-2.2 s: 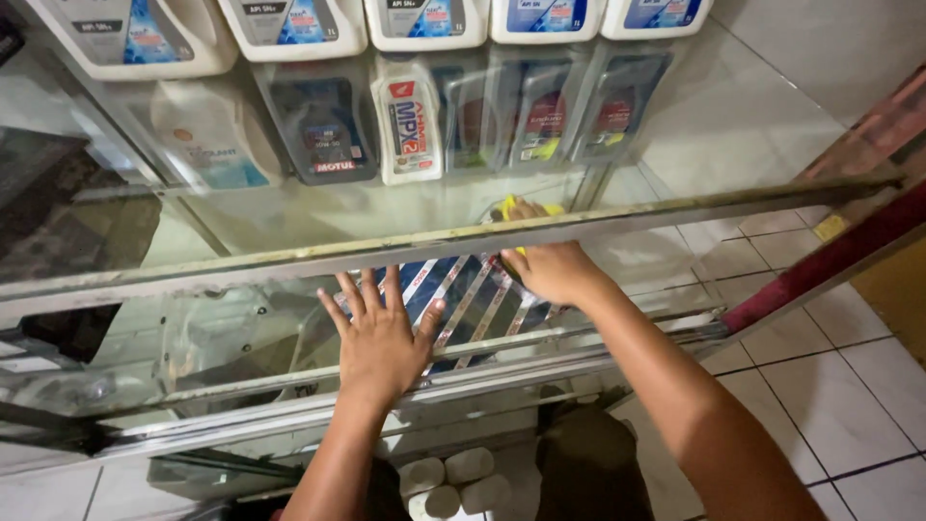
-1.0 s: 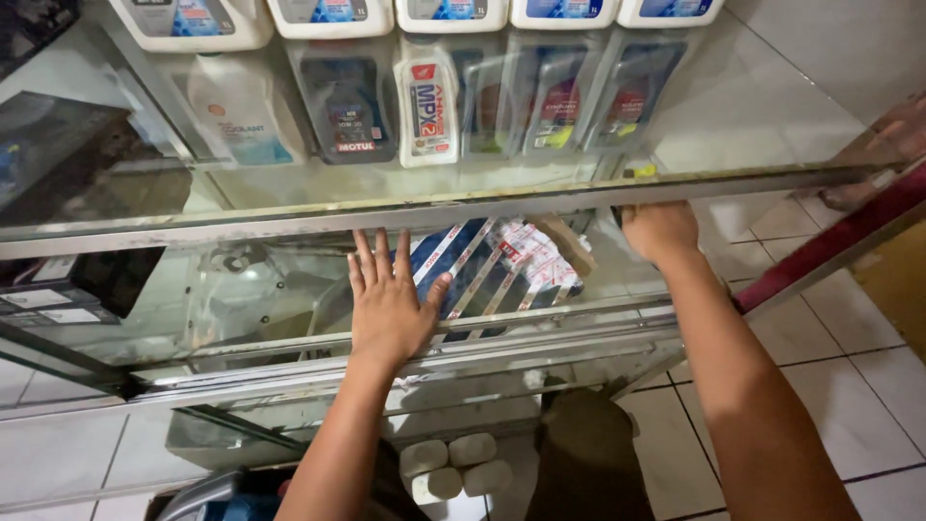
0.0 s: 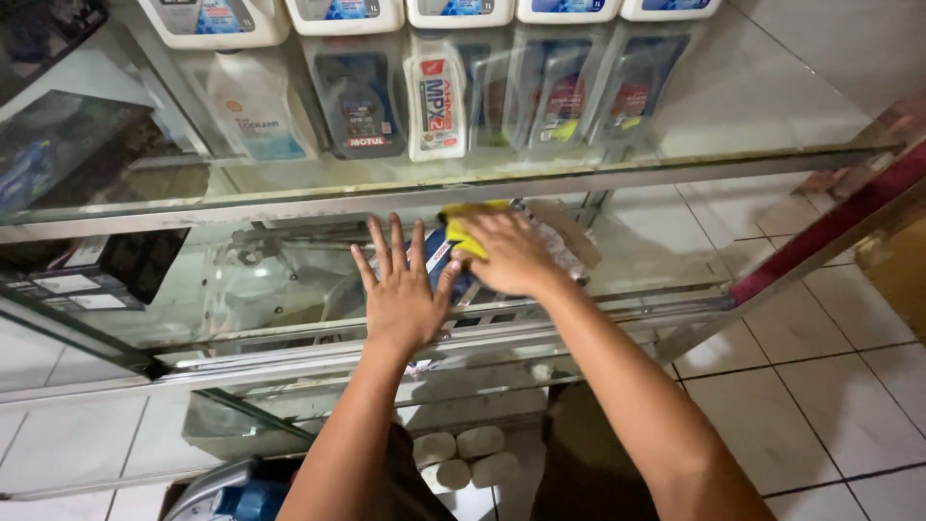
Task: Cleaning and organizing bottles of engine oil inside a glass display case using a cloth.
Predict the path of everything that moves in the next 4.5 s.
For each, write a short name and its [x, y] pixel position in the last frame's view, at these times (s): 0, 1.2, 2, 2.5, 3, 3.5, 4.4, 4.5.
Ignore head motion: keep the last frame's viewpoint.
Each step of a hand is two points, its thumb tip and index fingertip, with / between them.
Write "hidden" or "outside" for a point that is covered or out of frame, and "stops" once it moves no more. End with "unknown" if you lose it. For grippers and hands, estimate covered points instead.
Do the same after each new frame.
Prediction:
yellow cleaning cloth: [472, 229] [519, 234] [488, 245] [565, 233] [574, 236] [475, 246] [338, 260] [370, 216]
left hand: [458, 263]/[416, 225] [347, 267]/[302, 234] [347, 266]/[293, 234] [343, 272]/[286, 251] [355, 271]/[301, 235] [313, 275]/[262, 241] [308, 267]/[254, 241] [304, 265]/[250, 241]
right hand: [467, 262]/[460, 221] [492, 244]/[515, 219] [472, 276]/[462, 227] [537, 255]/[566, 240] [547, 263]/[567, 218] [469, 283]/[465, 233] [336, 286]/[317, 260] [363, 241]/[382, 261]

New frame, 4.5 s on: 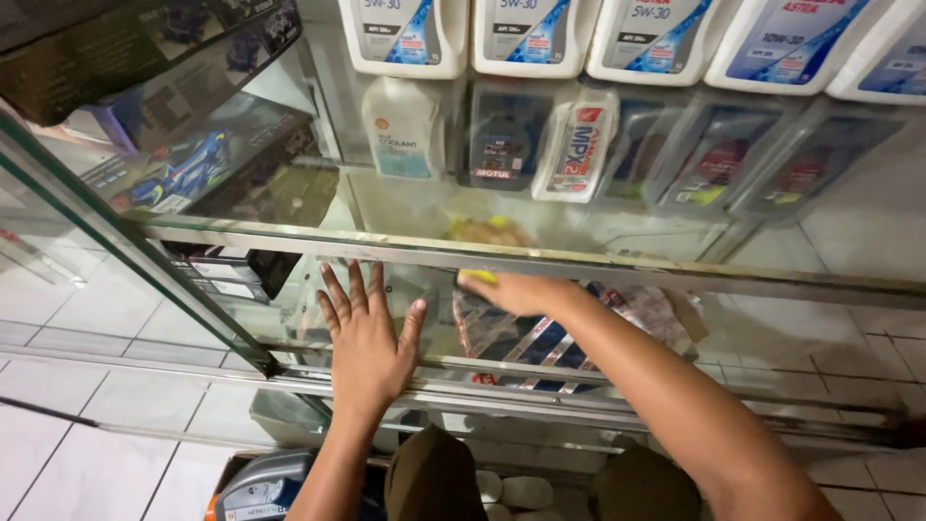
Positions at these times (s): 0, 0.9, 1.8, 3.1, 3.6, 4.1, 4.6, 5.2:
yellow cleaning cloth: [483, 252] [341, 268] [732, 290] [802, 289] [826, 299] [548, 300] [429, 212] [365, 266]
left hand: [425, 302]/[377, 266] [404, 305]/[349, 274] [537, 323]/[494, 267] [535, 321]/[487, 264] [475, 317]/[415, 267] [469, 318]/[419, 272] [465, 305]/[413, 268] [432, 299]/[405, 291]
right hand: [475, 279]/[483, 297] [363, 290]/[355, 251] [697, 295]/[730, 291] [770, 292]/[801, 283] [797, 301]/[829, 283] [526, 326]/[537, 272] [403, 241]/[415, 200] [386, 282]/[377, 255]

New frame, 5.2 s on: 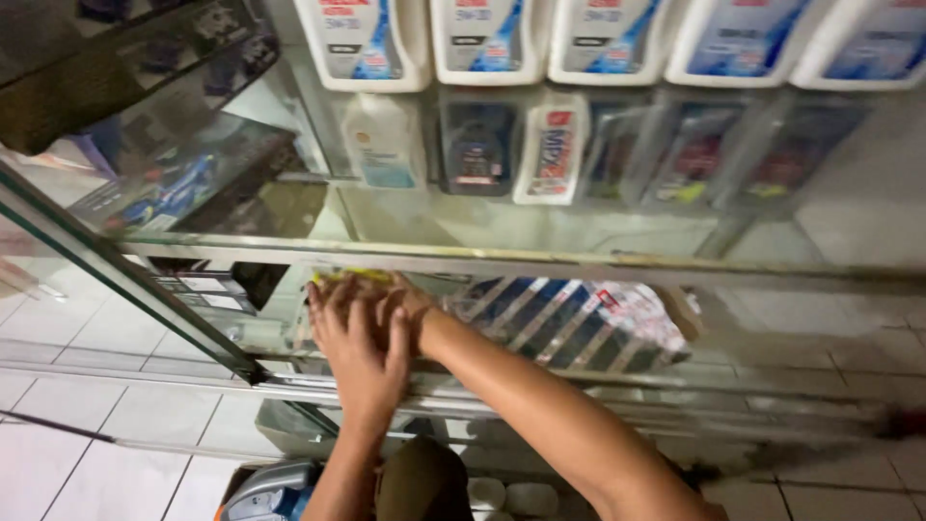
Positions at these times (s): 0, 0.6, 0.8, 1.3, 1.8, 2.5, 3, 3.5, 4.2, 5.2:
yellow cleaning cloth: [344, 281] [579, 291] [708, 247] [826, 328] [618, 329] [556, 337] [496, 352] [556, 302] [427, 231] [499, 281]
left hand: [408, 310]/[382, 303] [536, 334]/[495, 275] [543, 336]/[493, 278] [542, 331]/[498, 277] [540, 334]/[497, 277] [448, 322]/[405, 274] [449, 333]/[401, 280] [408, 318]/[352, 277] [366, 319]/[336, 288] [502, 319]/[464, 278]
right hand: [364, 295]/[357, 269] [565, 320]/[569, 275] [673, 269]/[694, 284] [776, 339]/[836, 316] [602, 363]/[592, 304] [547, 375]/[528, 328] [491, 388]/[468, 344] [537, 292]/[541, 277] [406, 255]/[410, 229] [493, 301]/[497, 300]

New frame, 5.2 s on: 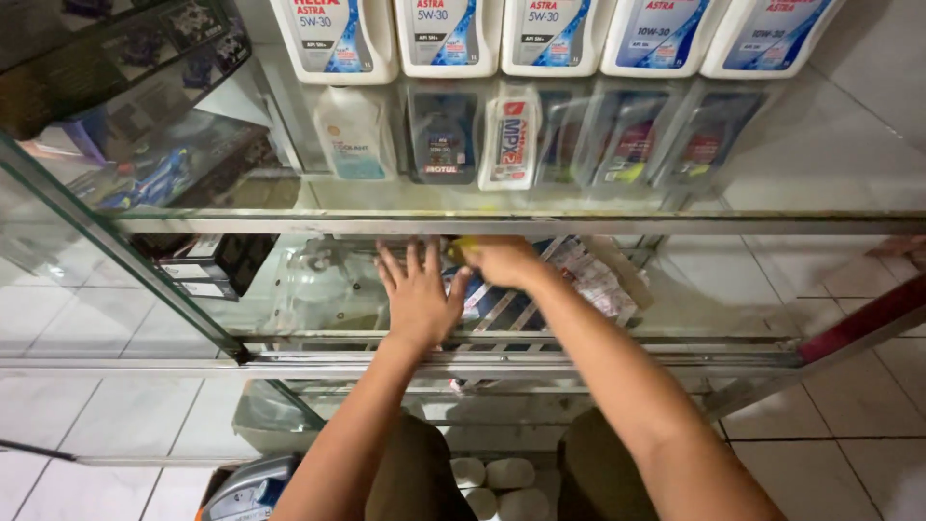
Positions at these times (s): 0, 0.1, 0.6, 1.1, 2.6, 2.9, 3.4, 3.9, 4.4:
yellow cleaning cloth: [466, 250] [497, 232] [557, 218] [488, 266] [612, 244] [709, 256] [649, 237] [556, 278] [492, 258]
left hand: [470, 273]/[434, 241] [472, 269]/[426, 241] [475, 262]/[437, 245] [478, 264]/[437, 241] [477, 268]/[432, 226] [483, 271]/[437, 230] [487, 272]/[441, 225] [472, 280]/[439, 230] [422, 272]/[377, 240]
right hand: [462, 268]/[466, 269] [480, 249]/[487, 250] [534, 250]/[540, 198] [478, 301]/[490, 274] [584, 245]/[608, 253] [670, 259]/[720, 239] [613, 247]/[645, 226] [552, 295]/[545, 279] [477, 274]/[482, 246]

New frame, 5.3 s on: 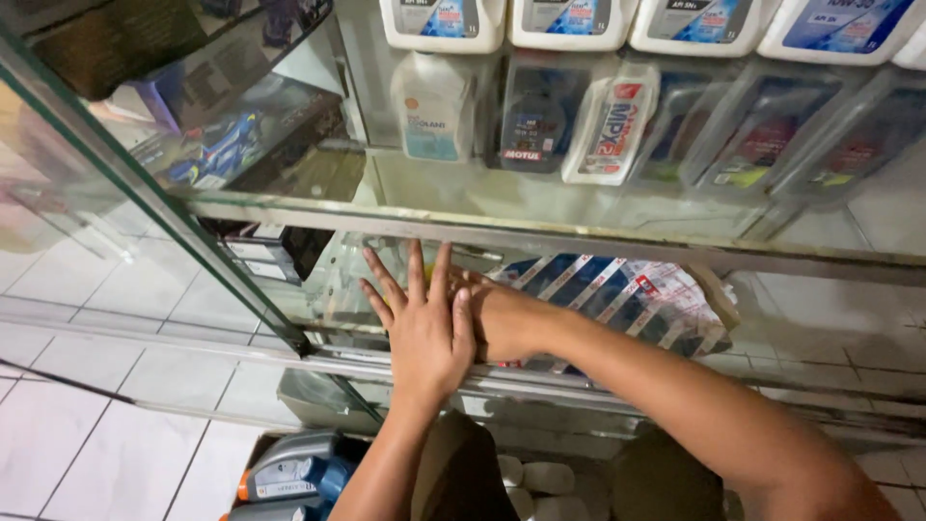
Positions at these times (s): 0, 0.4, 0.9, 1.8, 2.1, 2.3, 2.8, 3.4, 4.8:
yellow cleaning cloth: [431, 275] [427, 194] [410, 259] [656, 281] [560, 264] [587, 254] [680, 312] outside [432, 93]
left hand: [469, 293]/[446, 241] [446, 288]/[405, 248] [452, 285]/[407, 253] [586, 296]/[543, 249] [577, 292]/[538, 248] [577, 294]/[533, 248] [584, 302]/[536, 253] [537, 360]/[585, 375] [361, 70]/outside
right hand: [440, 354]/[450, 341] [404, 213]/[415, 173] [407, 319]/[402, 280] [639, 304]/[638, 260] [558, 297]/[537, 261] [574, 271]/[578, 258] [650, 333]/[646, 279] outside [385, 135]/[410, 99]

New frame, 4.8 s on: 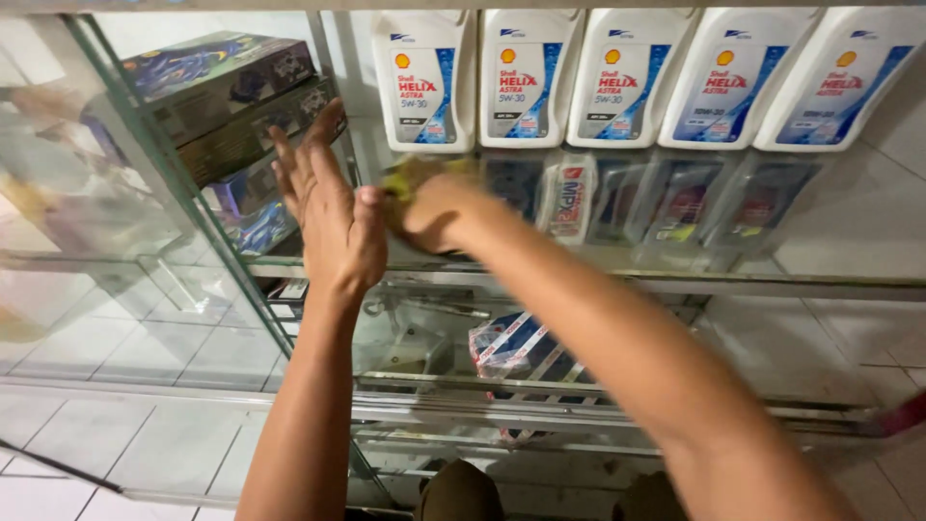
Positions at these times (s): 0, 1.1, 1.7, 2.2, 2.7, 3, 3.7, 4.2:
yellow cleaning cloth: [422, 200] [619, 267] [765, 222] [806, 215] outside [823, 268] [861, 225] [625, 215]
left hand: [382, 196]/[331, 108] [601, 208]/[549, 163] [605, 215]/[543, 164] [606, 240]/[545, 159] [607, 240]/[548, 163] [608, 232]/[551, 167] [607, 233]/[544, 160] [608, 219]/[552, 163]
right hand: [391, 227]/[408, 204] [577, 265]/[591, 269] [736, 228]/[761, 221] [795, 205]/[792, 233] outside [800, 256]/[816, 261] [825, 208]/[841, 200] [591, 219]/[598, 209]

